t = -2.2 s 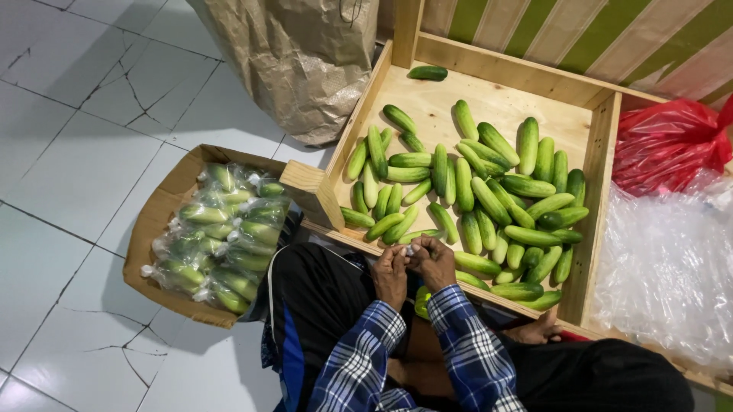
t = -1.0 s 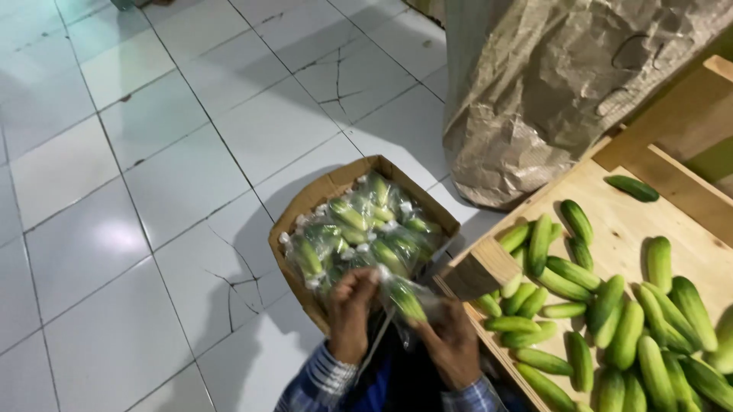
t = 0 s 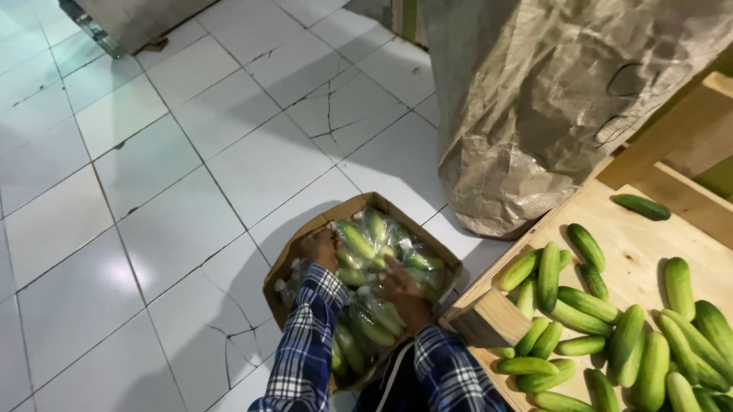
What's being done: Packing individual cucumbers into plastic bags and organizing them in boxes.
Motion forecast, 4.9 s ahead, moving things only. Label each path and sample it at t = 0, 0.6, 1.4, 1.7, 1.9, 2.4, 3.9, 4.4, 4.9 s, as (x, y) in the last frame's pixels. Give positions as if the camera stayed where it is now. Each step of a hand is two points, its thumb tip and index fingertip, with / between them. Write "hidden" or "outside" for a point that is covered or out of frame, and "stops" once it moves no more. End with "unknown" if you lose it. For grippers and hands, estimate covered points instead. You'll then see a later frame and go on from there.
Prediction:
left hand: (329, 228)/(332, 233) (319, 246)/(321, 245) (552, 399)/(556, 389) (552, 388)/(562, 374) (554, 393)/(567, 375) outside/(597, 402) outside outside outside
right hand: (380, 276)/(390, 255) (367, 294)/(369, 271) (544, 411)/(570, 384) (565, 371)/(554, 351) (557, 361)/(551, 353) (596, 411)/(595, 386) outside outside outside

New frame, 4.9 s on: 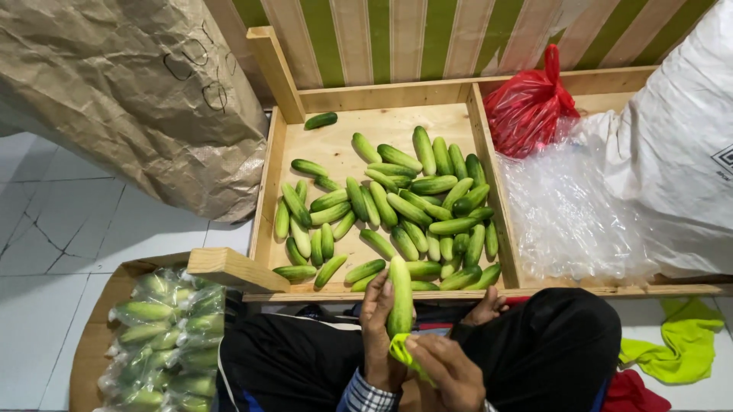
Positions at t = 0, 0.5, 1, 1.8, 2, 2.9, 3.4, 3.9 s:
pale green cucumber: (400, 298) (399, 295) (401, 295) (402, 299) (412, 310) (402, 298) (408, 308) (399, 302)
small neon yellow-green cloth: (407, 353) (408, 350) (411, 337) (416, 326) (426, 271) (419, 302) (425, 296) (422, 303)
left hand: (389, 286)/(391, 272) (382, 279)/(395, 269) (382, 280)/(398, 274) (393, 280)/(396, 278) (397, 282)/(408, 275) (386, 278)/(396, 270) (397, 283)/(409, 280) (383, 281)/(401, 277)
right hand: (413, 369)/(409, 344) (412, 366)/(408, 341) (416, 355)/(417, 330) (423, 335)/(423, 316) (430, 279)/(430, 258) (422, 307)/(423, 287) (432, 304)/(433, 284) (422, 310)/(423, 290)

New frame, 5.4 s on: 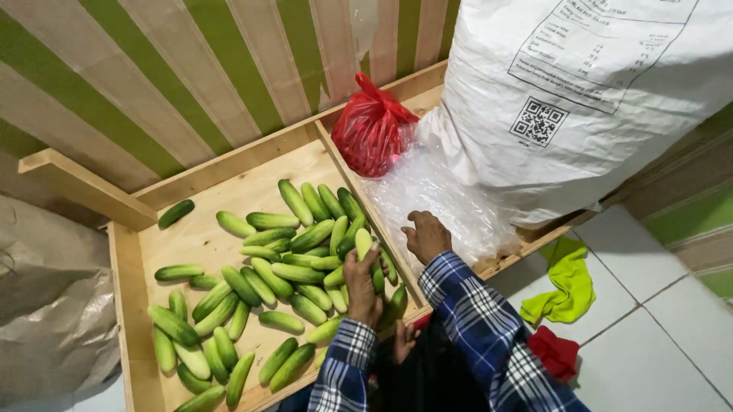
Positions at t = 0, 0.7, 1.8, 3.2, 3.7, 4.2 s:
pale green cucumber: (369, 260) (395, 231) (384, 231) (265, 367) (254, 389) (241, 397)
small clear plastic bag: hidden hidden (383, 207) (297, 327) (280, 344) (257, 353)
left hand: (380, 244)/(373, 245) (401, 214)/(397, 220) (395, 214)/(390, 220) (286, 341)/(271, 340) (254, 362)/(257, 358) (246, 374)/(253, 356)
right hand: (405, 230)/(410, 218) (414, 219)/(414, 214) (408, 215)/(400, 208) (317, 324)/(312, 330) (298, 337)/(293, 336) (273, 411)/(257, 388)

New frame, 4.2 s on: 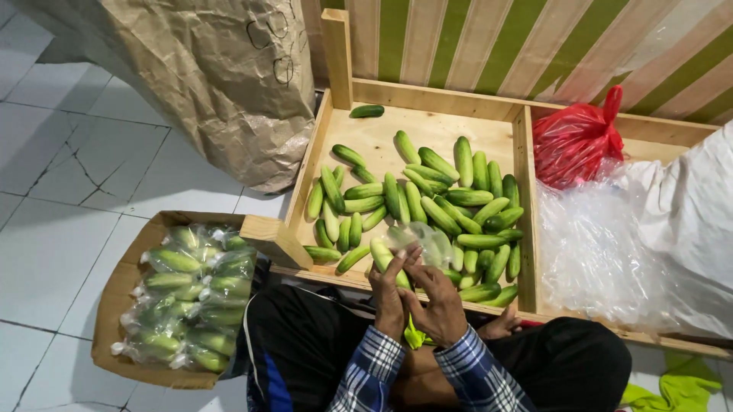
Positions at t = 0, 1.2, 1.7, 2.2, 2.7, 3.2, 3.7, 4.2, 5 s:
pale green cucumber: (389, 265) (475, 298) (485, 261) (472, 254) (482, 253) (480, 274) (464, 266) (448, 274) (437, 274)
small clear plastic bag: (419, 245) (428, 268) (452, 273) (433, 268) (447, 266) (455, 268) (459, 265) (450, 264) (445, 262)
left hand: (405, 253)/(411, 245) (415, 262)/(413, 257) (435, 271)/(440, 268) (449, 277)/(420, 263) (433, 253)/(428, 254) (444, 252)/(449, 247) (458, 243)/(460, 244) (444, 239)/(448, 241) (451, 251)/(440, 256)
right hand: (405, 291)/(405, 268) (470, 314)/(465, 283) (462, 279)/(478, 251) (459, 267)/(477, 250) (467, 267)/(487, 246) (486, 289)/(479, 260) (470, 283)/(470, 248) (463, 267)/(467, 264) (468, 261)/(463, 261)

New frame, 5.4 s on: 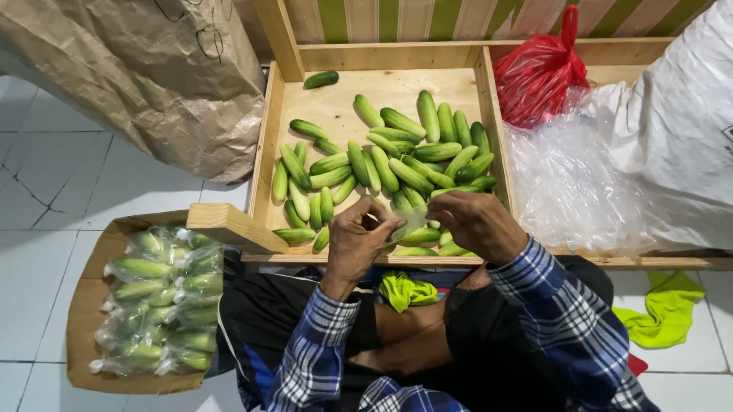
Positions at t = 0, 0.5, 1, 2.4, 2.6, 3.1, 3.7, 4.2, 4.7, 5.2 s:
pale green cucumber: (401, 230) (401, 238) (394, 231) (386, 233) (393, 229) (400, 236) (398, 240) (406, 243) (405, 247) (412, 244)
small clear plastic bag: (408, 223) (407, 231) (402, 225) (391, 228) (397, 225) (402, 233) (400, 237) (408, 237) stops
left hand: (401, 218)/(386, 217) (399, 218)/(400, 211) (395, 217)/(402, 211) (383, 215)/(381, 213) (386, 221)/(381, 213) (393, 232)/(382, 208) (402, 228)/(398, 225) (409, 231)/(408, 227) (414, 225)/(420, 222) (405, 234)/(406, 227)
right hand: (431, 213)/(427, 213) (427, 221)/(434, 219) (423, 215)/(423, 207) (420, 211)/(421, 203) (425, 213)/(427, 204) (419, 222)/(421, 215) (410, 227)/(408, 223) (413, 236)/(413, 213) (411, 238)/(408, 225) (417, 228)/(419, 220)

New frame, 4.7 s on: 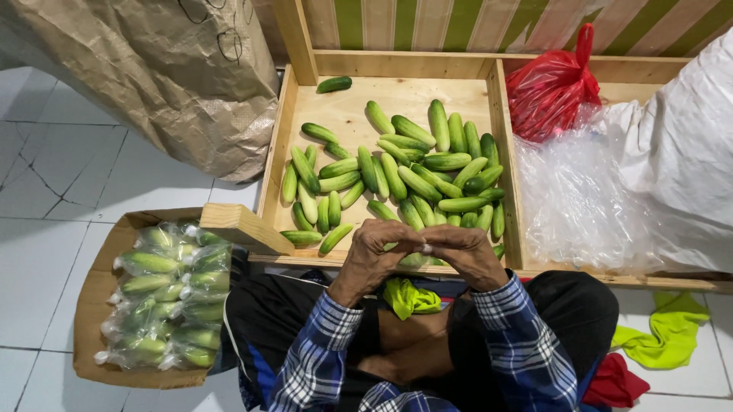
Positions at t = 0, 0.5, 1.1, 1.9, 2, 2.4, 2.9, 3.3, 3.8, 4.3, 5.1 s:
pale green cucumber: (412, 259) (420, 255) (423, 255) (421, 257) (421, 257) (422, 260) (420, 268) (418, 274) (416, 282) (397, 300) (395, 304)
small clear plastic bag: (417, 254) (420, 251) (425, 248) (424, 252) (424, 251) (426, 252) (426, 247) (424, 246) (417, 267) (405, 281) (403, 284)
left hand: (423, 237)/(429, 235) (413, 246)/(414, 238) (425, 242)/(428, 236) (424, 243)/(425, 235) (426, 242)/(426, 234) (428, 245)/(427, 234) (433, 247)/(423, 237) (427, 246)/(423, 231) (423, 246)/(419, 241) (421, 239)/(429, 246) (419, 244)/(424, 258)
right hand: (418, 249)/(416, 236) (425, 240)/(427, 232) (432, 236)/(433, 231) (435, 241)/(438, 237) (433, 240)/(437, 236) (435, 241)/(438, 236) (433, 244)/(432, 241) (429, 238)/(428, 236) (432, 228)/(432, 227) (437, 218)/(430, 220) (433, 256)/(423, 199)

